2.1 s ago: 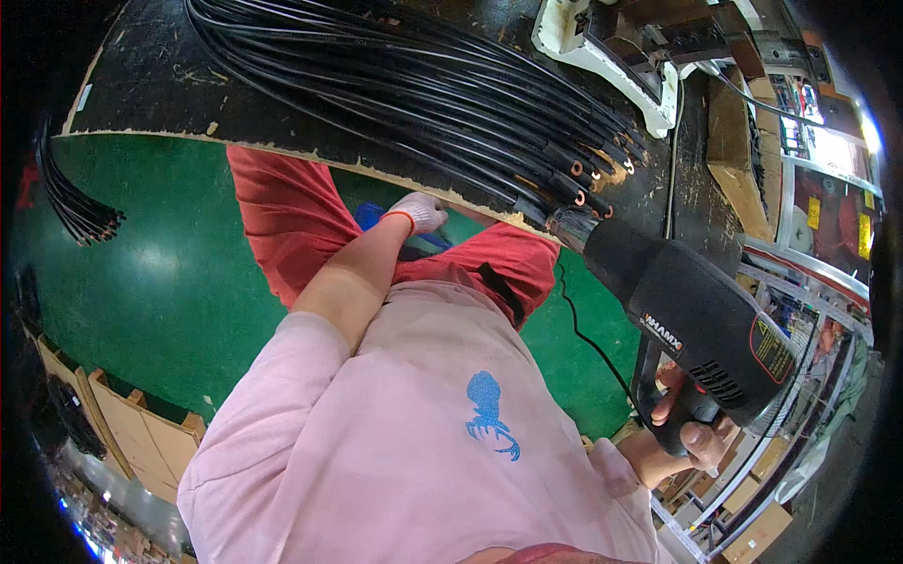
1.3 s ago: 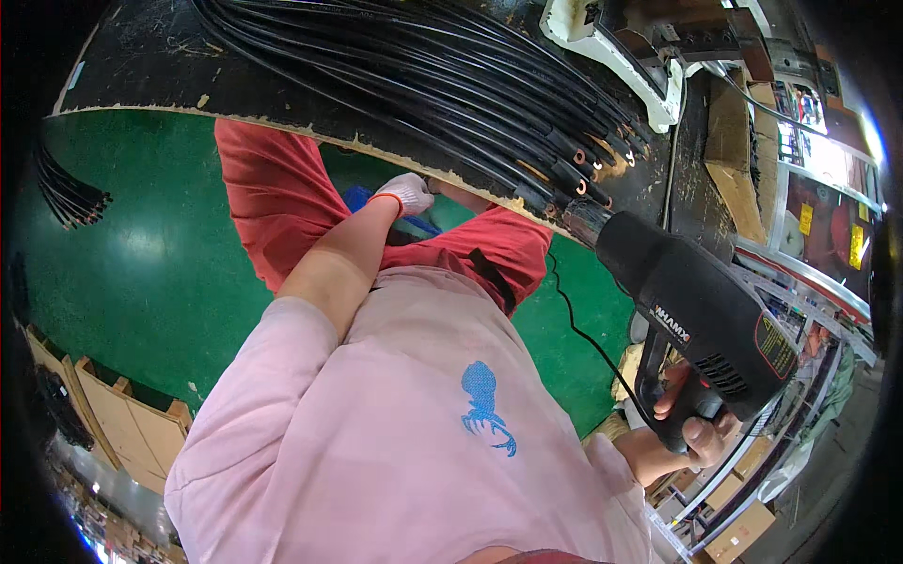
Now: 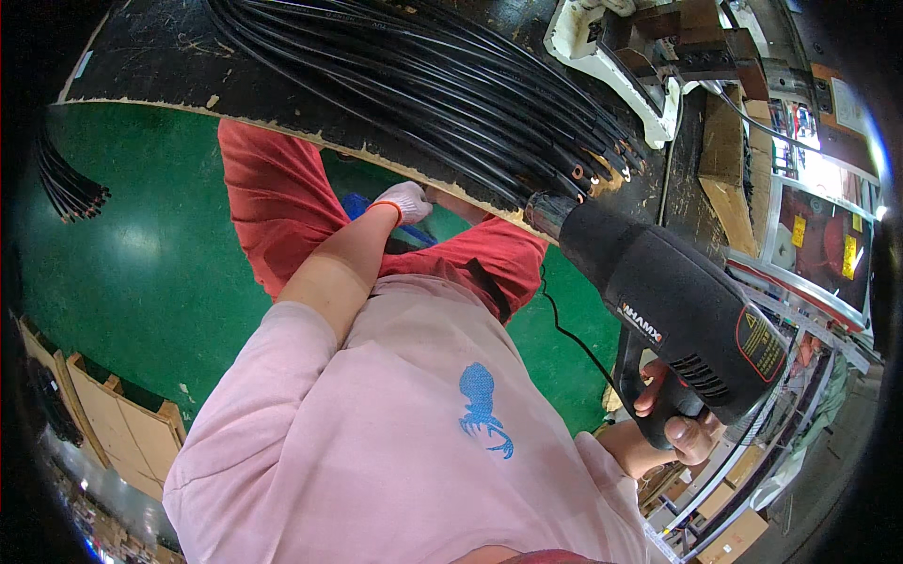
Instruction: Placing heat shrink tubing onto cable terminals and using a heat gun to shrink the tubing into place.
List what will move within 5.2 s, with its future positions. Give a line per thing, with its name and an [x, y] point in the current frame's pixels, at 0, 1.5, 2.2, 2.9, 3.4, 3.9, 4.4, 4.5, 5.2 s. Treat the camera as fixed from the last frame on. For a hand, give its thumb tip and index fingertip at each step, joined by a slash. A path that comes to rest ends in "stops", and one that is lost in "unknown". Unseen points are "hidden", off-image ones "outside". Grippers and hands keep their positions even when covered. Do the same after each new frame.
black heat gun: [680, 300] [697, 322] [698, 313] [699, 309] stops
left hand: [426, 209]/[418, 208] [425, 211]/[418, 209] [422, 210]/[402, 208] stops
right hand: [714, 394]/[720, 341] [706, 425]/[713, 368] [698, 417]/[688, 361] [698, 415]/[688, 363] [693, 412]/[686, 364] [686, 414]/[682, 362] [691, 414]/[683, 354] [692, 416]/[681, 356] [692, 425]/[684, 359]

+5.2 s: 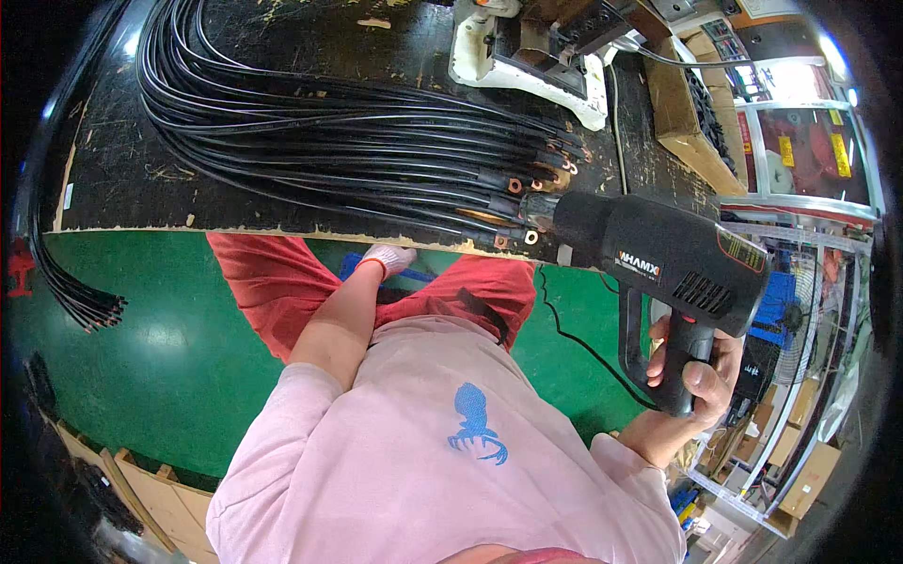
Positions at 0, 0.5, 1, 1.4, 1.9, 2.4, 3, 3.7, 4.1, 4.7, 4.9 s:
black heat gun: [670, 251] [665, 246] [667, 249] [676, 253] [671, 254] [666, 228] [679, 226] [655, 217] [670, 228] [668, 249] [686, 247]
bundle of black cables with copper lugs: [308, 141] [308, 141] [308, 141] [308, 141] [308, 141] [308, 141] [308, 141] [308, 141] [308, 141] [308, 141] [253, 133]
left hand: [413, 253]/[402, 253] [415, 252]/[399, 256] [416, 251]/[404, 256] [415, 252]/[403, 258] [412, 253]/[405, 253] [415, 252]/[406, 253] [420, 253]/[413, 251] [412, 255]/[403, 251] [405, 265]/[397, 261] [421, 245]/[428, 218] [436, 196]/[431, 162]
right hand: [699, 369]/[677, 310] [693, 369]/[674, 305] [692, 372]/[671, 309] [700, 377]/[682, 313] [698, 376]/[678, 311] [693, 362]/[673, 293] [704, 350]/[686, 296] [682, 351]/[660, 278] [682, 342]/[671, 276] [677, 347]/[663, 298] [684, 346]/[675, 291]

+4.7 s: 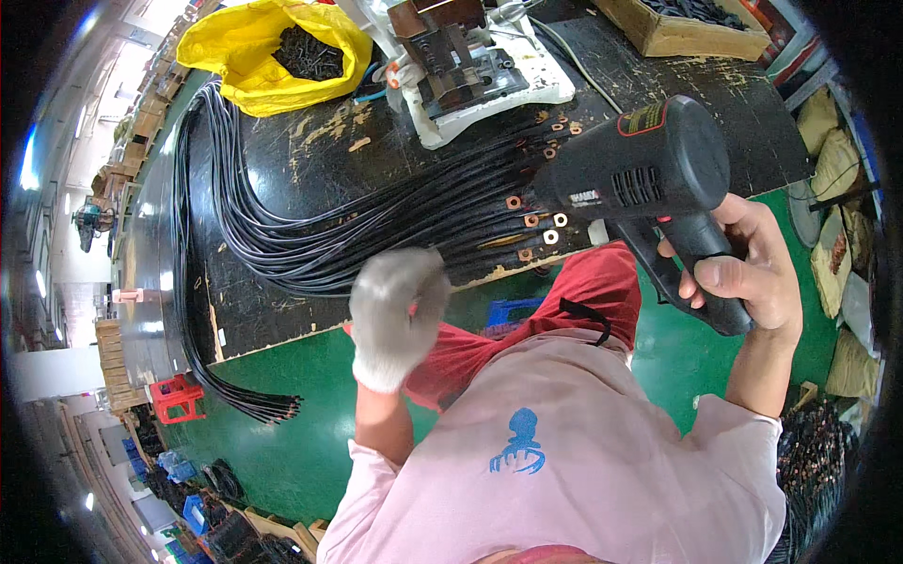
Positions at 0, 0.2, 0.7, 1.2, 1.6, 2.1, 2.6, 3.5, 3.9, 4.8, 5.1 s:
black heat gun: [635, 169] [659, 151] [658, 161] [632, 165] [660, 194] [675, 220] [675, 187] [670, 155] [667, 153] [668, 168] [665, 175]
left hand: [443, 282]/[437, 262] [456, 239]/[441, 217] [464, 250]/[448, 226] [463, 248]/[448, 224] [461, 247]/[448, 225] [462, 244]/[446, 224] [465, 242]/[450, 221] [467, 214]/[459, 202] [469, 216]/[460, 203] [477, 216]/[463, 208] [479, 215]/[463, 207]
right hand: [704, 271]/[673, 221] [717, 265]/[691, 204] [722, 272]/[692, 207] [701, 277]/[668, 216] [726, 306]/[695, 242] [740, 329]/[712, 260] [735, 307]/[706, 236] [735, 261]/[710, 198] [734, 265]/[712, 199] [741, 286]/[715, 219] [735, 287]/[710, 226]

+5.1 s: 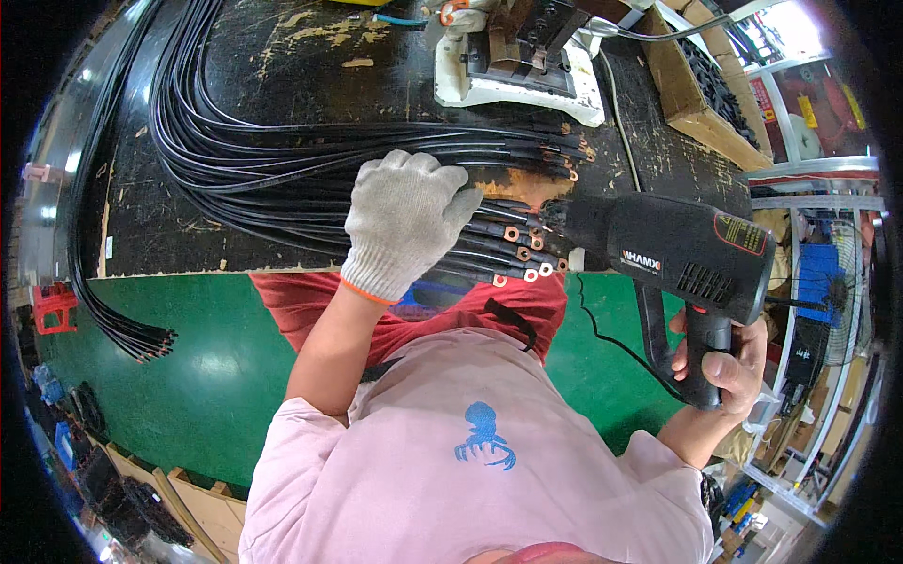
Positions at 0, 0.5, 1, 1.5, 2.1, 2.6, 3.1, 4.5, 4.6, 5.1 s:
black heat gun: [681, 248] [678, 255] [696, 263] [690, 260] [669, 230] [655, 223] [667, 219] [696, 201] [684, 200] [677, 201]
left hand: [471, 196]/[455, 180] [472, 195]/[457, 182] [468, 196]/[453, 185] [471, 194]/[454, 185] [471, 198]/[456, 190] [470, 202]/[457, 196] [468, 195]/[447, 206] [463, 169]/[454, 150] [462, 167]/[452, 151] [462, 185]/[459, 176]
right hand: [712, 362]/[693, 302] [713, 374]/[694, 311] [723, 375]/[712, 315] [717, 379]/[703, 318] [706, 360]/[690, 293] [703, 345]/[682, 279] [714, 342]/[702, 283] [725, 310]/[704, 268] [719, 310]/[698, 264] [714, 311]/[694, 261]

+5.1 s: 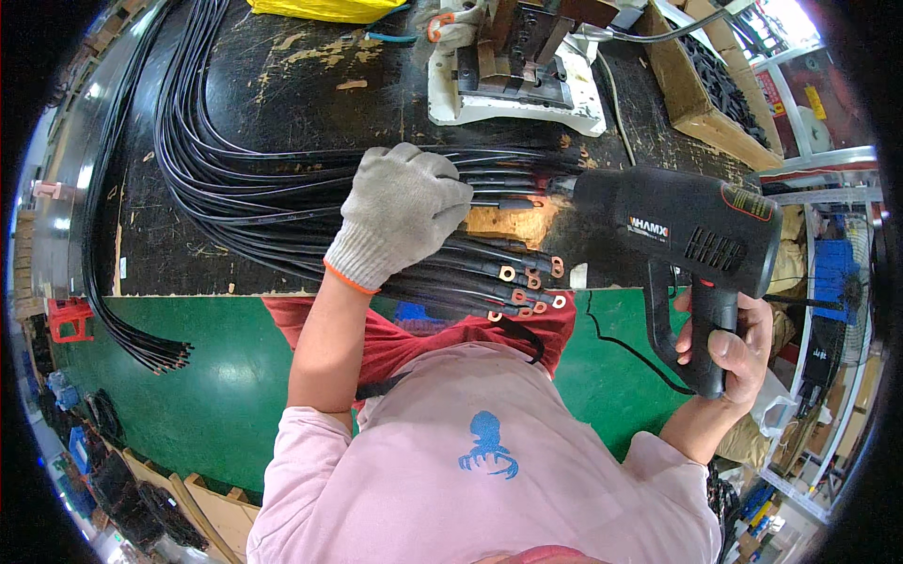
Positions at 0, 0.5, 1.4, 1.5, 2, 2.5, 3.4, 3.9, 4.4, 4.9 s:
black heat gun: [684, 219] [684, 211] [672, 234] [664, 237] [646, 243] [659, 253] [691, 242] [684, 233] [663, 225] [662, 226]
left hand: [460, 208]/[457, 198] [458, 210]/[457, 201] [472, 221]/[451, 211] [474, 222]/[454, 211] [469, 233]/[457, 217] [469, 229]/[459, 215] [463, 229]/[455, 212] [462, 227]/[459, 211] [461, 231]/[456, 215] [461, 233]/[454, 222]
right hand: [719, 340]/[702, 281] [717, 328]/[702, 275] [708, 363]/[691, 294] [703, 365]/[685, 298] [694, 365]/[673, 302] [699, 369]/[683, 312] [714, 350]/[706, 288] [707, 348]/[693, 280] [692, 349]/[675, 276] [697, 350]/[678, 278]

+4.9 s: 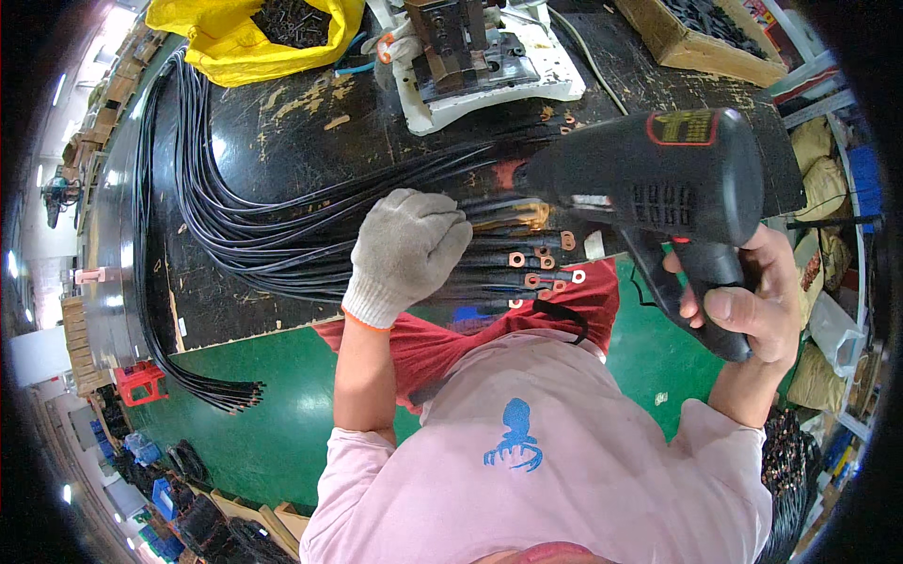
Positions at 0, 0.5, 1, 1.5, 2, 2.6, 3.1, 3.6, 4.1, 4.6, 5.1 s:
black heat gun: [649, 175] [706, 148] [697, 173] [691, 177] [668, 149] [656, 143] [646, 143] [676, 172] [678, 173] [690, 190] [705, 160]
bundle of black cables with copper lugs: [313, 243] [316, 242] [322, 240] [322, 243] [317, 248] [318, 250] [316, 249] [317, 249] [315, 248] [317, 251] [327, 254]
left hand: [465, 232]/[458, 224] [475, 173]/[477, 154] [479, 180]/[480, 166] [481, 193]/[486, 179] [482, 192]/[487, 178] [483, 186]/[485, 178] [484, 188]/[486, 179] [482, 189]/[486, 178] [482, 189]/[488, 176] [484, 193]/[487, 181] [485, 175]/[483, 169]
right hand: [716, 305]/[687, 227] [754, 272]/[733, 199] [746, 292]/[725, 223] [740, 299]/[722, 226] [728, 270]/[710, 200] [715, 273]/[694, 199] [707, 277]/[690, 199] [729, 299]/[714, 224] [724, 302]/[710, 226] [731, 313]/[714, 238] [765, 305]/[748, 244]

